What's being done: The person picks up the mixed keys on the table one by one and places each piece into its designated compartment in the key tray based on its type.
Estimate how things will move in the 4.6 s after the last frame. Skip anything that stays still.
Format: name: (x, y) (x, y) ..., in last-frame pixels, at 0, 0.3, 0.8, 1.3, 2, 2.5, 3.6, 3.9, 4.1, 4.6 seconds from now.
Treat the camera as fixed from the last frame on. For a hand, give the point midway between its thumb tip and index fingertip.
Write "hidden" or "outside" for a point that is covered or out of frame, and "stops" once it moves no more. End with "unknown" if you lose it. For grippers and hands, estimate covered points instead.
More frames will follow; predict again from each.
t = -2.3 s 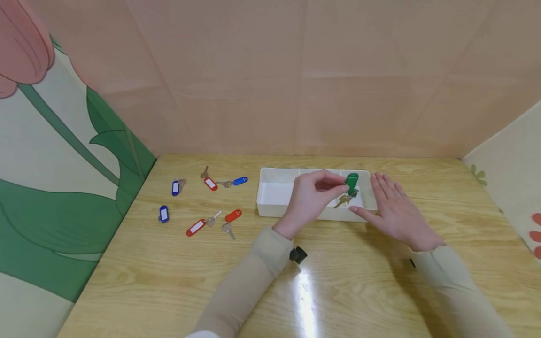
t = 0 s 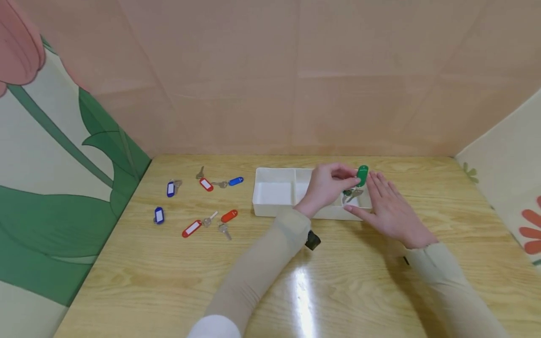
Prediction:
key with green tag: (360, 182) (353, 194) stops
left hand: (369, 176) (361, 161) (360, 161) (350, 166) (336, 169) (333, 167) (319, 165) (312, 165) (306, 165) (293, 164)

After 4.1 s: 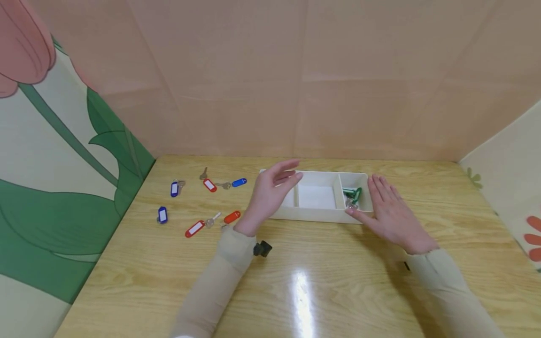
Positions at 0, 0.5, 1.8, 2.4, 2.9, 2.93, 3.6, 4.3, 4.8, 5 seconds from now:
left hand: (310, 167) (297, 166) (273, 180) (263, 190) (257, 194) (256, 194) (246, 206) (245, 219) stops

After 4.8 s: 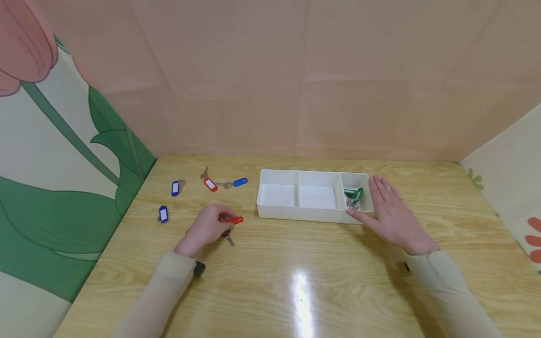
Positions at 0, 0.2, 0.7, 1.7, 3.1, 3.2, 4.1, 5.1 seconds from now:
key with red tag: (232, 224) (232, 223) (232, 220) (232, 212) (237, 195) (238, 193) (241, 184) (255, 182)
left hand: (246, 221) (246, 219) (245, 215) (242, 207) (244, 192) (244, 190) (247, 184) (261, 181)

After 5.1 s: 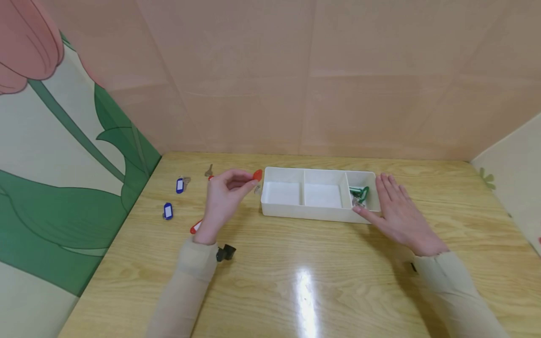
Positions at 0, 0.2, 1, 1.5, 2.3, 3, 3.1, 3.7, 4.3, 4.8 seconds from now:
key with red tag: (257, 180) (261, 180) (273, 177) (282, 175) (304, 171) (322, 171) (324, 171) (329, 175) (333, 183) (336, 186)
left hand: (265, 180) (267, 179) (281, 176) (289, 174) (312, 169) (330, 168) (332, 168) (338, 172) (341, 180) (345, 181)

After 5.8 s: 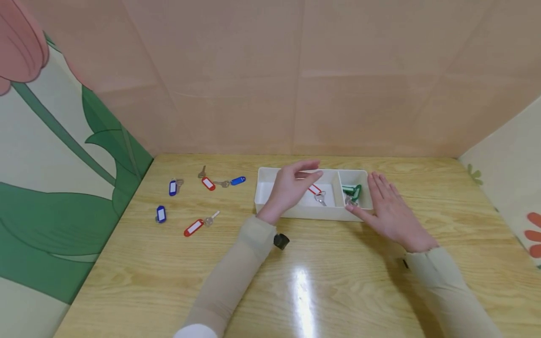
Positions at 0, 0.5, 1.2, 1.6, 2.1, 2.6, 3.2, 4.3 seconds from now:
left hand: (331, 167) (322, 167) (310, 167) (301, 169) (290, 171) (277, 174) (266, 185) (240, 191)

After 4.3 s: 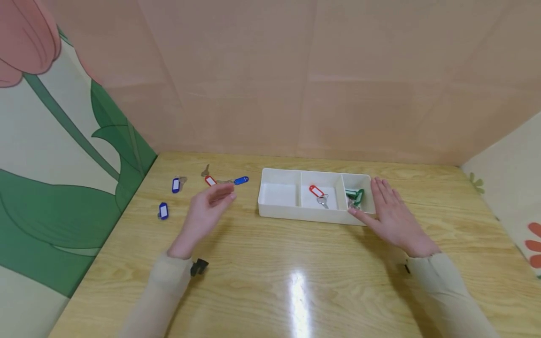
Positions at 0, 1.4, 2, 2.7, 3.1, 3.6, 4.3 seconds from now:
left hand: (244, 190) (213, 194) (209, 210) (208, 224) (210, 227) (211, 222) (209, 214)

